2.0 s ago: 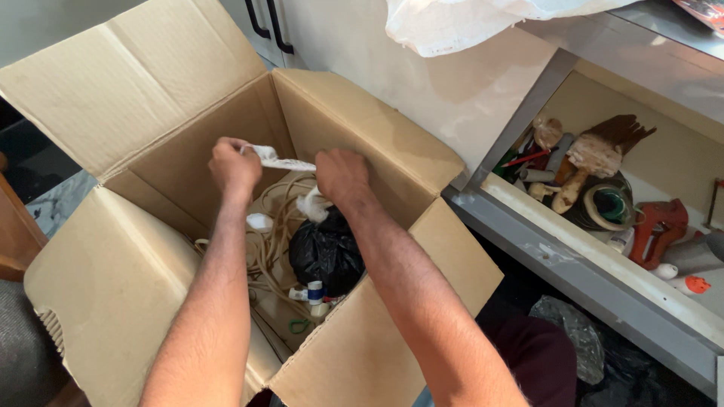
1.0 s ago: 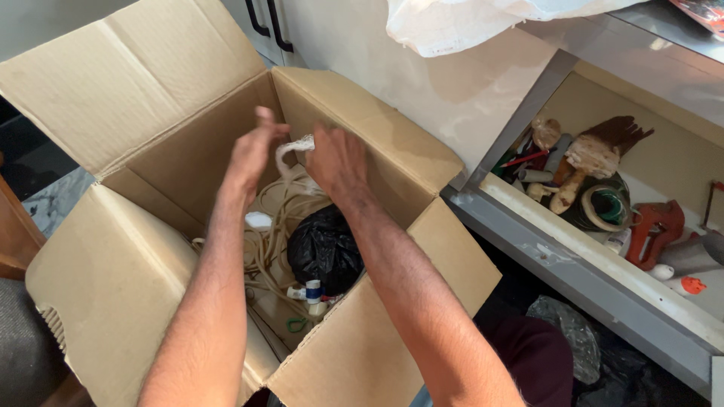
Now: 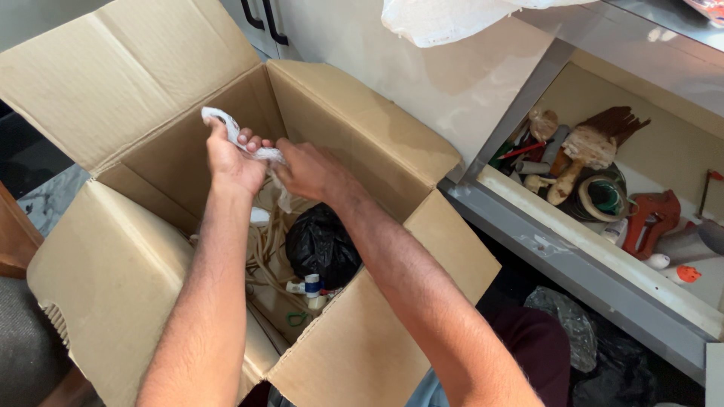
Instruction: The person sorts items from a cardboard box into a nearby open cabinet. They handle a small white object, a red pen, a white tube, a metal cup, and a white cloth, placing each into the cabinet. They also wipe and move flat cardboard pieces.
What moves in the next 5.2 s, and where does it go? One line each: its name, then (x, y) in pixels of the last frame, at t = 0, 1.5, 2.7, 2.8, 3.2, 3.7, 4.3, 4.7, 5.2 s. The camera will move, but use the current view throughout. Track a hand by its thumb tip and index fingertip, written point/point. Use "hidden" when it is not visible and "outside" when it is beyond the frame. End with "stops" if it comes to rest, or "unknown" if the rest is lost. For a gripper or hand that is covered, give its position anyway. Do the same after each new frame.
white cloth strip: (255, 149) (291, 147) (284, 128) (282, 133) (304, 155) (307, 136) (292, 131) (291, 126) (300, 124)
left hand: (206, 118)/(235, 127) (286, 128)/(290, 159) (280, 137)/(280, 130) (278, 135)/(276, 124) (304, 166)/(308, 173) (297, 152)/(302, 157) (289, 127)/(308, 139) (289, 134)/(285, 122) (294, 131)/(303, 135)
right hand: (275, 168)/(282, 154) (305, 142)/(303, 127) (291, 153)/(294, 147) (288, 152)/(292, 145) (296, 137)/(301, 122) (293, 124)/(317, 112) (296, 122)/(300, 115) (295, 117)/(294, 109) (311, 130)/(303, 110)

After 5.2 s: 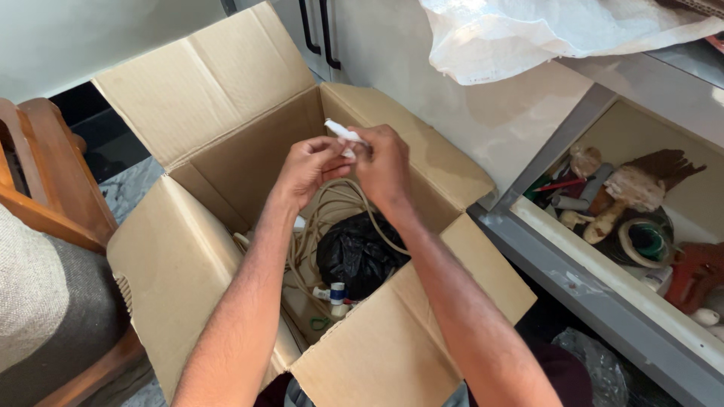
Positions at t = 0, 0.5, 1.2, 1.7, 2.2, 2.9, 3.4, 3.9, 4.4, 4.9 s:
white cloth strip: (346, 137) (412, 135) (511, 172) (642, 213) outside outside hidden hidden hidden hidden
left hand: (340, 143)/(347, 147) (407, 147)/(407, 140) (516, 172)/(503, 182) (629, 250)/(627, 210) outside/(720, 243) (691, 305)/(688, 259) (676, 291)/(669, 248) (567, 198)/(562, 189) (352, 182)/(350, 170) (334, 231)/(326, 214)
right hand: (356, 143)/(351, 125) (415, 144)/(422, 127) (520, 185)/(520, 166) (659, 227)/(662, 215) outside outside outside (673, 186)/(684, 203) (381, 192)/(394, 192) (360, 206)/(359, 199)

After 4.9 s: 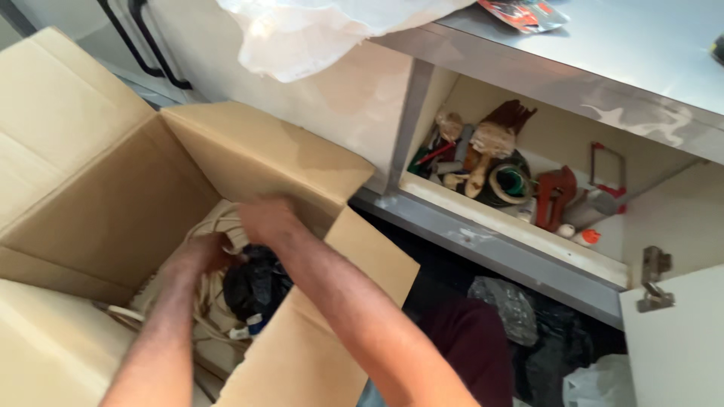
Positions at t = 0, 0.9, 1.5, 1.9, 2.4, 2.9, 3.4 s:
black plastic bag: (256, 283) (241, 263) (216, 250) (218, 257) (212, 244) (191, 219) (204, 229)
left hand: (240, 259)/(228, 244) (217, 239)/(214, 224) (192, 214)/(175, 208) (221, 232)/(208, 217) (190, 212)/(187, 204) (166, 173)/(169, 187) (198, 181)/(196, 200)
right hand: (250, 230)/(249, 221) (258, 246)/(250, 221) (219, 216)/(213, 213) (208, 212)/(205, 210) (201, 216)/(198, 186) (210, 243)/(215, 188) (210, 225)/(222, 216)

